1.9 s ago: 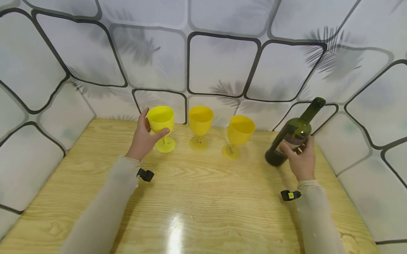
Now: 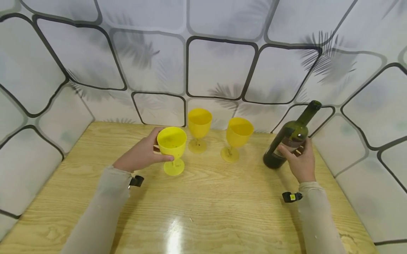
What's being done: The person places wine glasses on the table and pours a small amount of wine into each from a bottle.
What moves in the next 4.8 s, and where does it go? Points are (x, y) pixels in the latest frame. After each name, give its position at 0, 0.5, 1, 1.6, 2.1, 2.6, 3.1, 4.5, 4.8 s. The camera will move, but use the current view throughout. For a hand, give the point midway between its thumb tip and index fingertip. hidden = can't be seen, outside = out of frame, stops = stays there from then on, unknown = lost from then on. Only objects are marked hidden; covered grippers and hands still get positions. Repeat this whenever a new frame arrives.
bright yellow plastic wine glass: (172, 148) (176, 150) (177, 151) (181, 153) (180, 154) (181, 153) (181, 154) (184, 157) (186, 158)
dark green wine bottle: (291, 138) (285, 141) (285, 140) (284, 142) (281, 143) (279, 144) (275, 145) (259, 150) (258, 151)
left hand: (173, 143) (177, 145) (179, 142) (182, 145) (182, 146) (183, 146) (183, 146) (184, 149) (186, 149)
right hand: (288, 139) (282, 143) (281, 143) (279, 144) (276, 143) (270, 143) (267, 144) (251, 154) (250, 154)

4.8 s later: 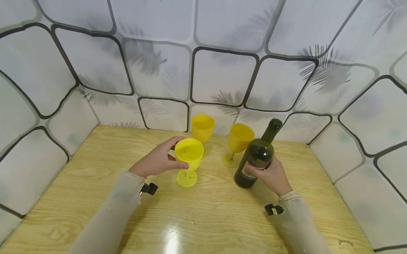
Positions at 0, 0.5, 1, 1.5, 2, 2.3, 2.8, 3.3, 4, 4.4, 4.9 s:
bright yellow plastic wine glass: (189, 160) (189, 161) (189, 160) (191, 160) (196, 160) (198, 161) stops
left hand: (190, 152) (190, 153) (190, 152) (193, 152) (197, 151) (198, 153) (201, 155) stops
right hand: (250, 158) (249, 157) (252, 155) (258, 151) (258, 150) (256, 152) (255, 153) (255, 150) (257, 152) (257, 153) (255, 155)

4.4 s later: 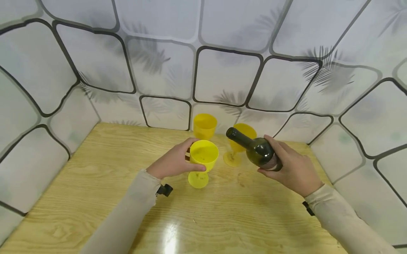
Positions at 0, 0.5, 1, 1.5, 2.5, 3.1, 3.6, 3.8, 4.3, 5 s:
right hand: (260, 154) (258, 155) (253, 154) (251, 153) (250, 153) (250, 153) stops

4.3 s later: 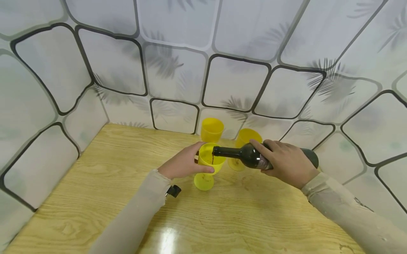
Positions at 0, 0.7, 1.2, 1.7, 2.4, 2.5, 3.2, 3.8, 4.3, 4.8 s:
bright yellow plastic wine glass: (210, 164) (210, 165) (210, 164) (210, 164) (210, 164) (210, 164) (219, 165) (226, 166) stops
dark green wine bottle: (262, 156) (263, 156) (263, 155) (263, 156) (261, 156) (261, 156) (265, 157) (272, 159) stops
left hand: (214, 159) (213, 159) (213, 157) (213, 157) (213, 157) (214, 158) (222, 156) (230, 154) (229, 156) (229, 158)
right hand: (255, 157) (255, 157) (255, 155) (255, 157) (254, 158) (254, 158) (258, 159) (264, 161) stops

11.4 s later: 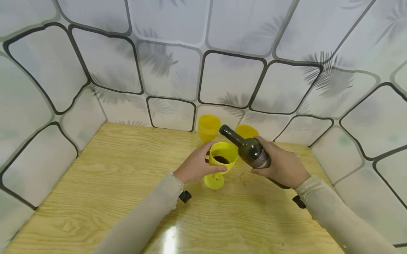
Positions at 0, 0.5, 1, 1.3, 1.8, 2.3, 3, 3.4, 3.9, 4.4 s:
bright yellow plastic wine glass: (221, 164) (221, 164) (221, 164) (221, 163) (221, 163) (222, 163) (221, 164) (221, 164) (222, 164) (204, 155)
dark green wine bottle: (256, 155) (271, 150) (282, 151) (286, 150) stops
left hand: (225, 156) (225, 156) (225, 156) (225, 157) (225, 156) (225, 156) (225, 157) (225, 157) (225, 157) (207, 147)
right hand: (252, 154) (268, 150) (279, 149) (283, 148) stops

